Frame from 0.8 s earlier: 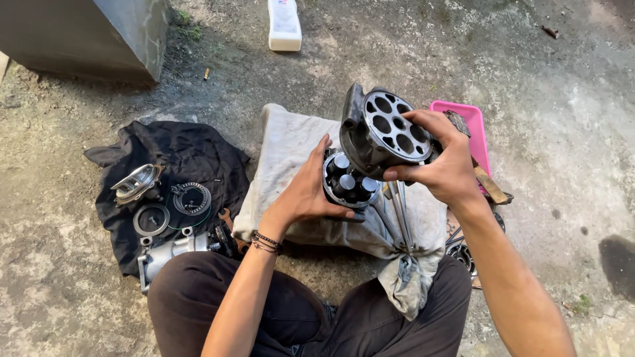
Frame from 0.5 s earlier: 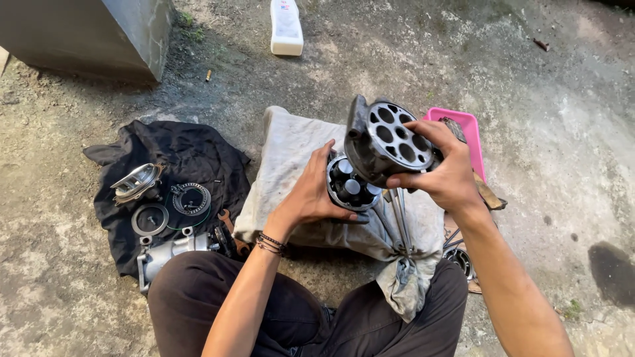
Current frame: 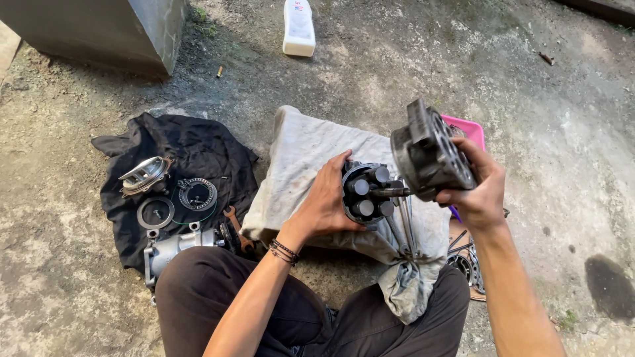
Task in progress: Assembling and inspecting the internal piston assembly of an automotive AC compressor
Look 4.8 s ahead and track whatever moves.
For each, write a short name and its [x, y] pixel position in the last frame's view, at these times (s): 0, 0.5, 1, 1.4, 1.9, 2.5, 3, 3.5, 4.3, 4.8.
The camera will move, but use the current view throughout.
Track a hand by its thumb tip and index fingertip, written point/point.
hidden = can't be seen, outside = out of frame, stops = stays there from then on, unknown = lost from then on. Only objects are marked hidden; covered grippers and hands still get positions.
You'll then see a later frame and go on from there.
metal cylinder block with five bores: [433, 153] [419, 172] [419, 174] [417, 161] [405, 170] [409, 180] [403, 180] [413, 178] [407, 192] [410, 191]
compressor half with pistons and shaft: [367, 192] [362, 194] [361, 191] [362, 186] [358, 193] [361, 186] [384, 179] [397, 177] [389, 195] [391, 193]
left hand: [366, 231]/[352, 148] [366, 229]/[347, 149] [365, 229]/[339, 148] [362, 226]/[343, 149] [356, 225]/[346, 147] [395, 225]/[387, 151] [391, 230]/[379, 135] [392, 214]/[375, 133] [375, 222]/[370, 151] [382, 230]/[377, 159]
right hand: [421, 205]/[440, 139] [393, 216]/[434, 166] [384, 205]/[442, 172] [387, 202]/[433, 155] [396, 212]/[415, 151] [409, 217]/[420, 163] [412, 209]/[415, 163] [421, 200]/[420, 159] [436, 216]/[416, 176] [442, 213]/[422, 172]

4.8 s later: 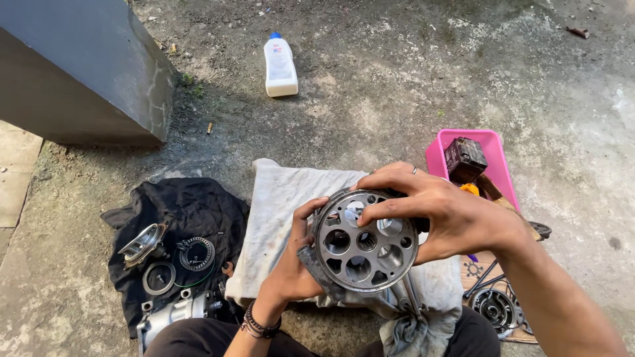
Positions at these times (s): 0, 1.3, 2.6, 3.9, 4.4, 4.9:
metal cylinder block with five bores: [361, 242] [349, 230] [345, 224] [346, 228] [348, 239] [355, 238]
compressor half with pistons and shaft: [351, 239] [351, 202] [339, 206] [343, 206] [347, 214] [347, 211]
left hand: [346, 282]/[332, 204] [366, 271]/[317, 206] [317, 252]/[312, 209] [310, 227]/[323, 184] [312, 241]/[328, 194] [321, 236]/[326, 199]
right hand: [406, 260]/[366, 223] [367, 314]/[386, 183] [358, 283]/[363, 186] [356, 277]/[374, 188] [352, 284]/[373, 204] [375, 260]/[370, 205]

